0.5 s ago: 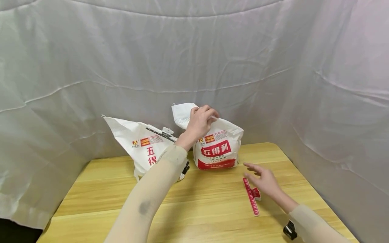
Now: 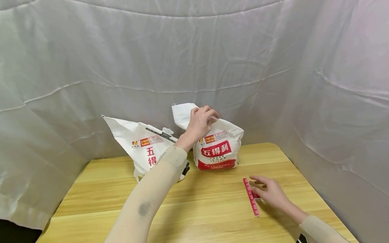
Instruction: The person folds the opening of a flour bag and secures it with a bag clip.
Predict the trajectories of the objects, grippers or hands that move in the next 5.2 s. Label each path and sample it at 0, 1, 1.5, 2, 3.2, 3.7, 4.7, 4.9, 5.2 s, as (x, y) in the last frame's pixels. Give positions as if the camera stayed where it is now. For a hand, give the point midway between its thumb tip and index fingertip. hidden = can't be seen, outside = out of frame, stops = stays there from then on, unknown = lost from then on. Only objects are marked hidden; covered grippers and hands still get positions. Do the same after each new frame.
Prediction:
red and white bag clip: (252, 196) (252, 197) (252, 195) (252, 193) (249, 173) (250, 165) (247, 147) (246, 143) (246, 138)
right hand: (252, 182) (255, 191) (255, 190) (255, 187) (255, 170) (256, 163) (254, 145) (253, 141) (253, 136)

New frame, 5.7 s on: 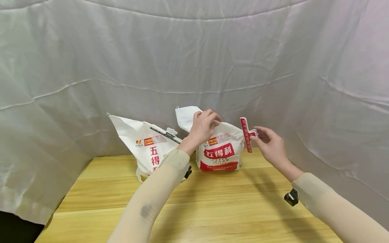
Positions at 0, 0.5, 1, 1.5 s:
red and white bag clip: (247, 135) (244, 128) (239, 123) (236, 121)
right hand: (254, 133) (250, 127) (246, 121) (243, 121)

